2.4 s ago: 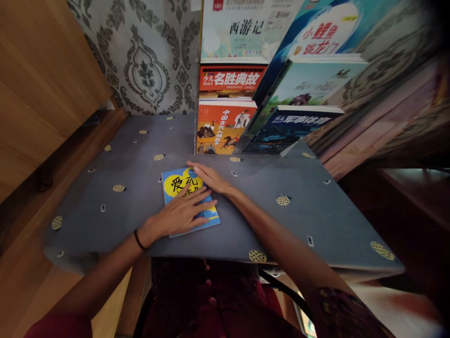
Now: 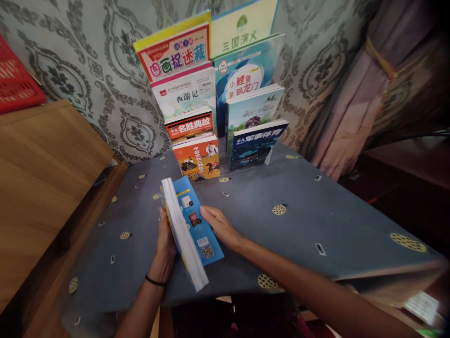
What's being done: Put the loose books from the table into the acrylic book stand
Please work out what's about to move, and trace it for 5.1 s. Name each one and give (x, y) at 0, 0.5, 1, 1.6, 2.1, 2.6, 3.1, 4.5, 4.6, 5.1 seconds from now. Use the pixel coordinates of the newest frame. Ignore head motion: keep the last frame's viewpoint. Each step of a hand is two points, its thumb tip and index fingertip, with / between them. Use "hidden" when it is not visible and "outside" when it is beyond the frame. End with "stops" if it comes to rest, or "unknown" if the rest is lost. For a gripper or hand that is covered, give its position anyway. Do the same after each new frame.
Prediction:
left hand: (166, 204)/(183, 208) (171, 203)/(174, 208) (176, 221)/(175, 212) (178, 228)/(177, 212) (178, 226)/(178, 214) (179, 218)/(179, 217) (185, 208)/(185, 203) (224, 251)/(218, 223) (221, 250)/(216, 224) (178, 260)/(171, 239)
right hand: (199, 208)/(197, 224) (197, 208)/(197, 201) (203, 210)/(199, 201) (165, 224)/(166, 212) (169, 220)/(169, 209) (184, 212)/(180, 205) (207, 200)/(199, 196) (204, 204)/(199, 195) (204, 207)/(198, 195) (210, 262)/(204, 226)

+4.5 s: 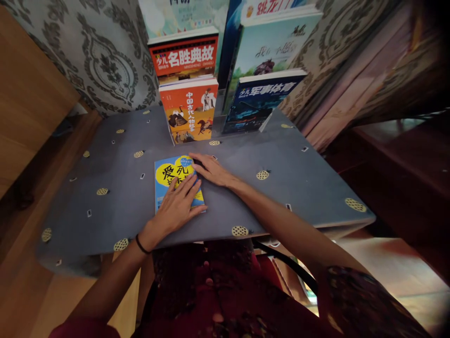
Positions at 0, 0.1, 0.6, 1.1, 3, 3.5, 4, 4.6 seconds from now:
blue book with yellow heart: (179, 184) (179, 184) (179, 184) (179, 184) (171, 180) (178, 174) (206, 164) (257, 133)
left hand: (206, 207)/(203, 183) (204, 206)/(201, 184) (160, 214)/(154, 196) (146, 197)/(145, 188) unknown
right hand: (191, 164)/(186, 155) (191, 166)/(186, 155) (191, 216)/(189, 185) (194, 213)/(190, 183) (202, 184)/(201, 176) (213, 182)/(205, 167) (242, 170)/(235, 152) (290, 136)/(285, 116)

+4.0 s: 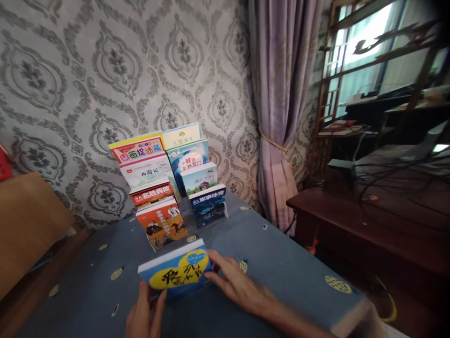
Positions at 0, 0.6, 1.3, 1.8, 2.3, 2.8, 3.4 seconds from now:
blue book with yellow heart: (176, 275) (211, 232) (202, 189) (206, 197) (208, 204) stops
left hand: (161, 290)/(156, 280) (203, 237)/(198, 234) (193, 198)/(188, 198) (196, 204)/(193, 203) (197, 213)/(192, 209) (196, 209)/(191, 207) (192, 211)/(192, 207)
right hand: (206, 275)/(197, 256) (233, 232)/(225, 216) (220, 192)/(216, 177) (221, 199)/(217, 186) (223, 205)/(219, 198) stops

